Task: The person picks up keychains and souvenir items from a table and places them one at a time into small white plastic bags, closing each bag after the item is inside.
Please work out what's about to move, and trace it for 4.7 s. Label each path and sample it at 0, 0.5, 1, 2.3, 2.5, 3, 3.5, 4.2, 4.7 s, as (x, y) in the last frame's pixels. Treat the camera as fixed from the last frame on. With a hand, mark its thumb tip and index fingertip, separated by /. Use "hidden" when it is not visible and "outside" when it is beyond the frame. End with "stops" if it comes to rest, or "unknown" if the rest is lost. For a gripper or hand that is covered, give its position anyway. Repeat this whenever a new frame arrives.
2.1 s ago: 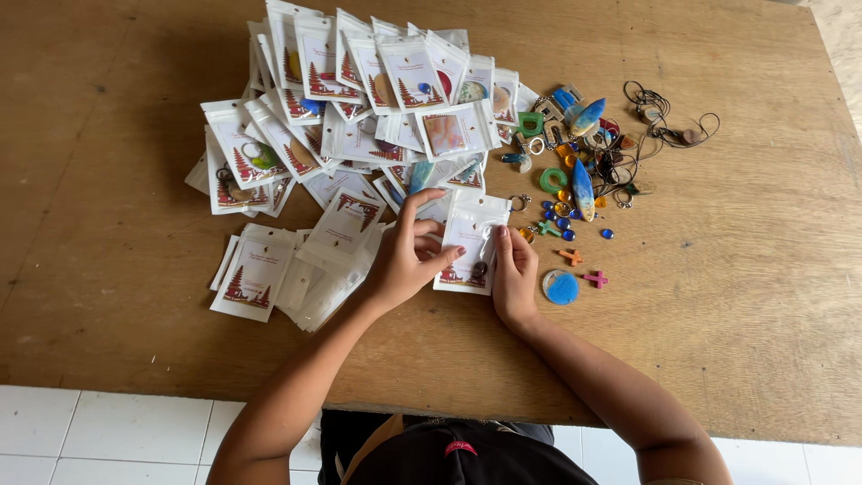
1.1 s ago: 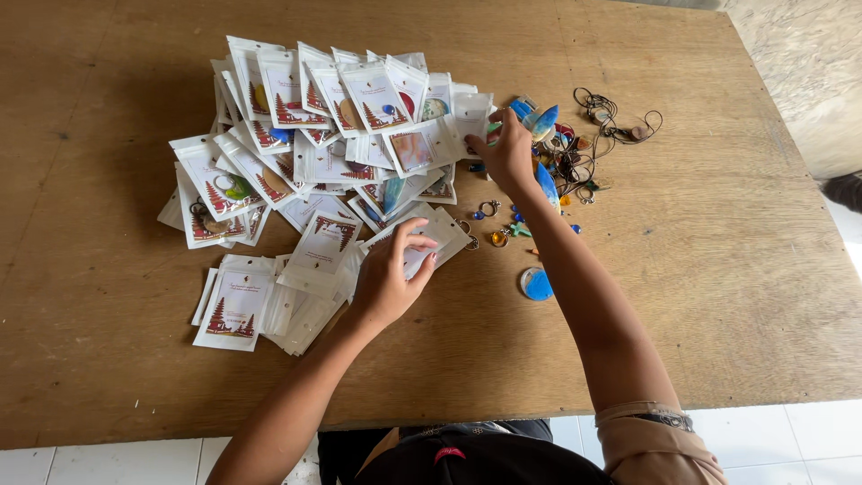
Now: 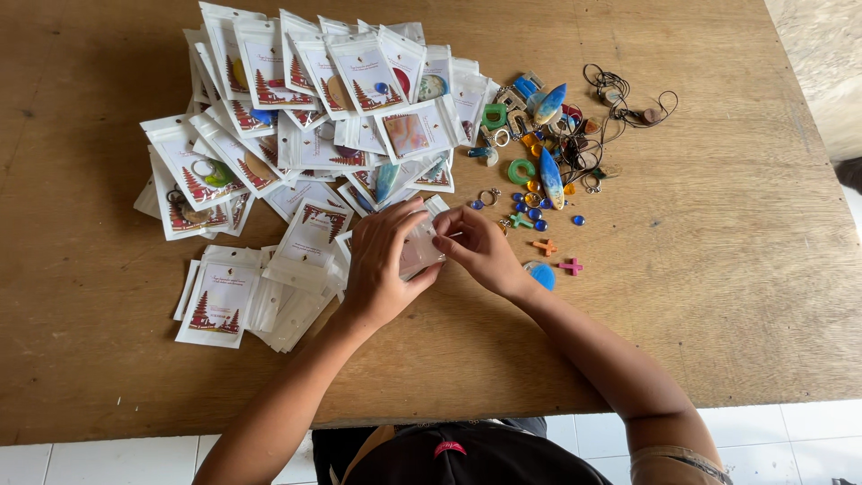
ring with blue bead: (533, 213) (533, 213) (533, 213) (533, 213) (533, 213) (530, 211) (490, 208) (428, 248) (388, 250)
left hand: (443, 259)/(427, 211) (446, 262)/(422, 212) (442, 267)/(418, 233) (444, 267)/(423, 227) (445, 268)/(424, 226) (446, 266)/(425, 227) (449, 253)/(425, 212) (456, 263)/(435, 221) (445, 245)/(412, 213)
right hand: (435, 242)/(436, 232) (433, 239)/(437, 222) (435, 242)/(442, 233) (542, 208)/(544, 204) (536, 215)/(542, 211) (530, 220)/(537, 211) (487, 221)/(489, 201) (436, 242)/(454, 227) (439, 248)/(443, 234)

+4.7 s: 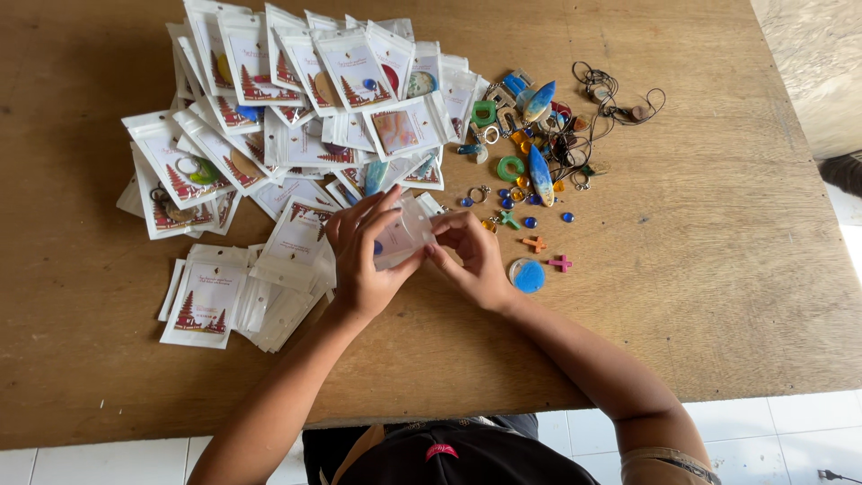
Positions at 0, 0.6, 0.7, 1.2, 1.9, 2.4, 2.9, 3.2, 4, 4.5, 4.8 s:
white zip bag with red temple print: (401, 234) (440, 228) (439, 226) (433, 232) (439, 233) (439, 231) (436, 232) (448, 226) (483, 86) (446, 84) (450, 83)
ring with blue bead: (377, 248) (453, 242) (453, 239) (448, 245) (450, 245) (452, 245) (449, 245) (459, 240) (494, 100) (467, 98) (452, 97)
left hand: (434, 243)/(400, 210) (420, 199)/(412, 190) (415, 199)/(410, 193) (430, 209)/(412, 193) (414, 206)/(419, 201) (412, 205)/(419, 203) (421, 209)/(415, 204) (411, 206)/(416, 190) (399, 200)/(390, 182) (394, 202)/(389, 183) (386, 199)/(386, 184)
right hand: (428, 246)/(432, 231) (465, 188)/(470, 187) (451, 195)/(456, 195) (444, 202)/(448, 215) (431, 206)/(441, 209) (460, 197)/(454, 218) (441, 203)/(450, 219) (477, 193)/(465, 215) (488, 83)/(511, 57) (449, 77)/(473, 67) (442, 134)/(448, 127)

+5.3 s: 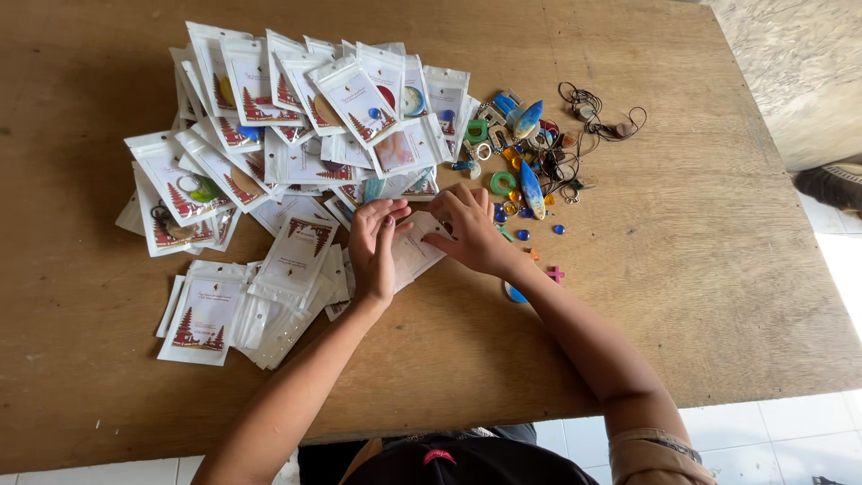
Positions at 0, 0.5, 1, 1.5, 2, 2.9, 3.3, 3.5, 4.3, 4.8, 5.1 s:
white zip bag with red temple print: (416, 249) (453, 227) (438, 245) (437, 249) (435, 245) (438, 247) (441, 248) (440, 249) (442, 257) (454, 227) (466, 222)
ring with amber bead: (513, 195) (513, 195) (513, 195) (513, 195) (513, 195) (513, 195) (516, 194) (518, 195) (428, 264) (449, 250) (467, 243)
left hand: (387, 215)/(388, 201) (457, 266)/(442, 226) (467, 266)/(433, 219) (460, 267)/(441, 230) (460, 261)/(437, 227) (461, 265)/(425, 239) (465, 266)/(431, 237) (468, 266)/(434, 235) (473, 271)/(445, 237) (464, 268)/(420, 213) (430, 241)/(428, 217)
right hand: (428, 239)/(431, 210) (474, 212)/(477, 211) (459, 243)/(468, 241) (458, 238)/(455, 234) (461, 239)/(462, 228) (539, 200)/(534, 193) (520, 201)/(521, 191) (517, 204)/(521, 190) (461, 251)/(459, 240) (481, 226)/(477, 223) (494, 197)/(487, 191)

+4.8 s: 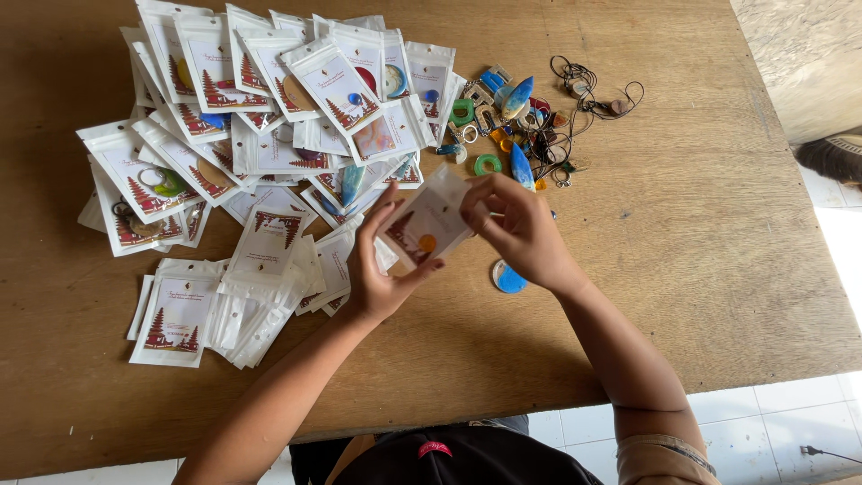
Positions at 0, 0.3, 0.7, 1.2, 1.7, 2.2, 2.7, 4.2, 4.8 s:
white zip bag with red temple print: (430, 220) (447, 213) (428, 255) (430, 256) (430, 254) (430, 255) (430, 258) (457, 121) (421, 85)
ring with amber bead: (427, 242) (449, 233) (438, 266) (440, 269) (442, 267) (441, 268) (441, 271) hidden hidden
left hand: (444, 262)/(393, 205) (409, 232)/(406, 207) (414, 233)/(410, 228) (420, 227)/(413, 243) (402, 225)/(407, 248) (405, 223)/(404, 248) (402, 224)/(402, 250) (370, 208)/(392, 212) (375, 212)/(395, 216)
right hand: (460, 217)/(456, 214) (476, 184)/(469, 177) (443, 211)/(438, 190) (423, 228)/(424, 229) (443, 219)/(427, 229) (448, 215)/(430, 229) (449, 219)/(435, 232) (452, 143)/(479, 106) (426, 88)/(453, 66)

